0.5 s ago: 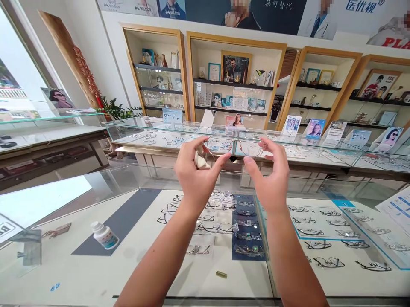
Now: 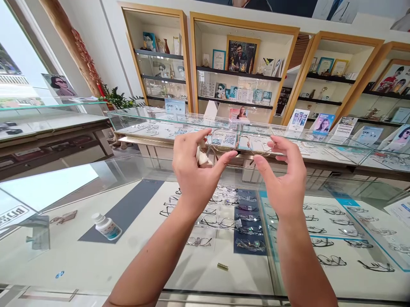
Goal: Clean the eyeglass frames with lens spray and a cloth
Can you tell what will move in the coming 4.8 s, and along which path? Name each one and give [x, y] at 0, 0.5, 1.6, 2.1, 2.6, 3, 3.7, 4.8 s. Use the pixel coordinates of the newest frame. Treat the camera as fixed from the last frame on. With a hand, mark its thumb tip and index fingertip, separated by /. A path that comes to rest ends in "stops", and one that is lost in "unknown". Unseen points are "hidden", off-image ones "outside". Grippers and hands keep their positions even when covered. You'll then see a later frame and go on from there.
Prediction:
thin-rimmed eyeglasses: [241, 143] [239, 144] [244, 143] [242, 144] [242, 146] [242, 146] [242, 146] [233, 182]
cream cleaning cloth: [204, 157] [203, 161] [209, 159] [209, 156] [212, 154] [210, 158] [210, 156] [207, 192]
left hand: [236, 152]/[214, 131] [236, 153]/[212, 131] [235, 152]/[214, 133] [233, 151]/[215, 132] [233, 151]/[220, 138] [234, 152]/[217, 135] [233, 151]/[216, 136] [226, 186]/[209, 175]
right hand: [258, 158]/[270, 138] [257, 159]/[265, 140] [260, 157]/[268, 135] [256, 156]/[265, 137] [256, 157]/[263, 141] [254, 158]/[260, 142] [256, 157]/[264, 140] [259, 183]/[255, 179]

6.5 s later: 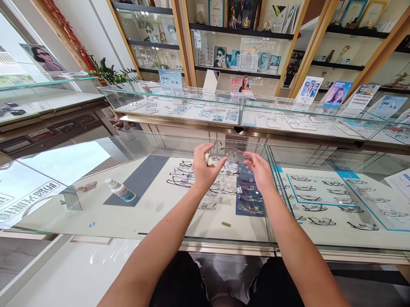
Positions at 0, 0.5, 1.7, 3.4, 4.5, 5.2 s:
thin-rimmed eyeglasses: [227, 153] [228, 153] [233, 161] [253, 152] [233, 159] [237, 166]
cream cleaning cloth: [209, 159] [211, 160] [221, 160] hidden [246, 228] [246, 228]
left hand: [227, 157]/[213, 146] [228, 158]/[216, 147] [235, 166]/[228, 149] unknown
right hand: [253, 154]/[244, 154] [252, 155]/[244, 155] [240, 164]/[240, 166] [257, 154]/[256, 154] [239, 164]/[237, 165] [255, 156]/[252, 164]

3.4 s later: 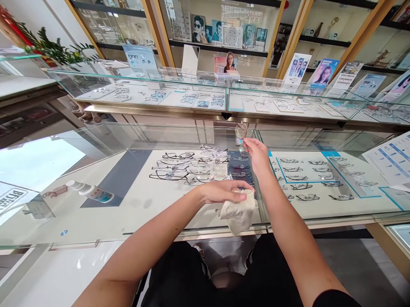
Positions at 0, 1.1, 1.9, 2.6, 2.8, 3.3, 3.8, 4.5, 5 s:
thin-rimmed eyeglasses: [241, 138] [220, 147] [225, 155] [219, 162] [219, 158] [219, 150] [221, 148] [223, 150] [222, 146]
right hand: [245, 140]/[244, 141] [227, 152]/[225, 154] [243, 143]/[241, 152] [228, 165]/[230, 165] [228, 164]/[229, 165] [230, 152]/[231, 152] [221, 156]/[224, 160] [228, 157]/[230, 159] [234, 149]/[232, 149]

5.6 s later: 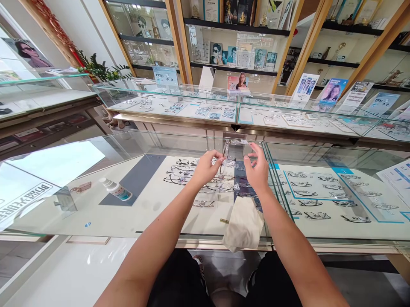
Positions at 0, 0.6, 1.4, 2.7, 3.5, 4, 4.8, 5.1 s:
thin-rimmed eyeglasses: [233, 153] [233, 159] [237, 156] [230, 156] [254, 145] [269, 142] [237, 154] [230, 155]
small white lens spray bottle: [116, 189] [116, 189] [116, 189] [116, 189] [116, 189] [121, 189] [216, 156] hidden
left hand: [224, 158]/[222, 162] [232, 162]/[229, 166] [231, 159]/[228, 163] [229, 158]/[226, 160] [147, 183]/[124, 178] [134, 183]/[132, 185] [213, 138]/[217, 162] unknown
right hand: [247, 157]/[250, 144] [237, 160]/[237, 160] [240, 162]/[243, 165] [231, 164]/[232, 158] [241, 159]/[237, 159] [253, 154]/[248, 157] [237, 158]/[233, 164] [232, 161]/[229, 168]

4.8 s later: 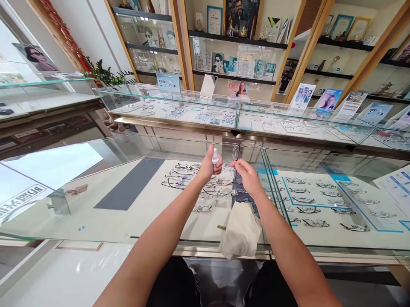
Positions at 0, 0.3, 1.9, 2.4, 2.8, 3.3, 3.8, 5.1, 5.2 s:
thin-rimmed eyeglasses: [236, 159] [229, 159] [243, 158] [247, 157] [247, 158] [251, 158] stops
cream cleaning cloth: [241, 231] [241, 231] [241, 231] [241, 231] [241, 231] [241, 231] [242, 232] [232, 200] [231, 206]
small white lens spray bottle: [215, 159] hidden [187, 146] [139, 159] [137, 161] [141, 165] stops
right hand: [235, 162]/[231, 168] [230, 165]/[228, 172] [244, 158]/[241, 161] [249, 157]/[245, 159] [249, 157]/[246, 159] [252, 155]/[249, 158] stops

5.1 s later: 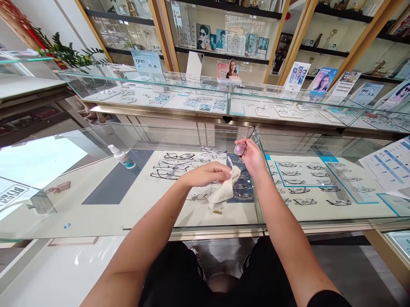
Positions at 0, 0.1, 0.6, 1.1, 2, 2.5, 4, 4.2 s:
thin-rimmed eyeglasses: [245, 142] [245, 143] [244, 144] [243, 141] [223, 155] [224, 155] [223, 159] [220, 161]
cream cleaning cloth: [223, 188] [223, 194] [227, 189] [211, 153] [213, 145] [214, 147] [220, 148] [217, 152]
left hand: [235, 179]/[219, 183] [233, 182]/[219, 186] [226, 178]/[214, 181] [200, 135]/[206, 138] [215, 143]/[212, 142] [212, 140]/[212, 141] [221, 153]/[223, 147] [218, 147]/[218, 153]
right hand: [245, 140]/[242, 143] [245, 140]/[242, 143] [245, 141]/[242, 143] [245, 143]/[241, 146] [221, 157]/[218, 164] [223, 155]/[220, 162] [222, 159]/[217, 166] [217, 163]/[215, 171]

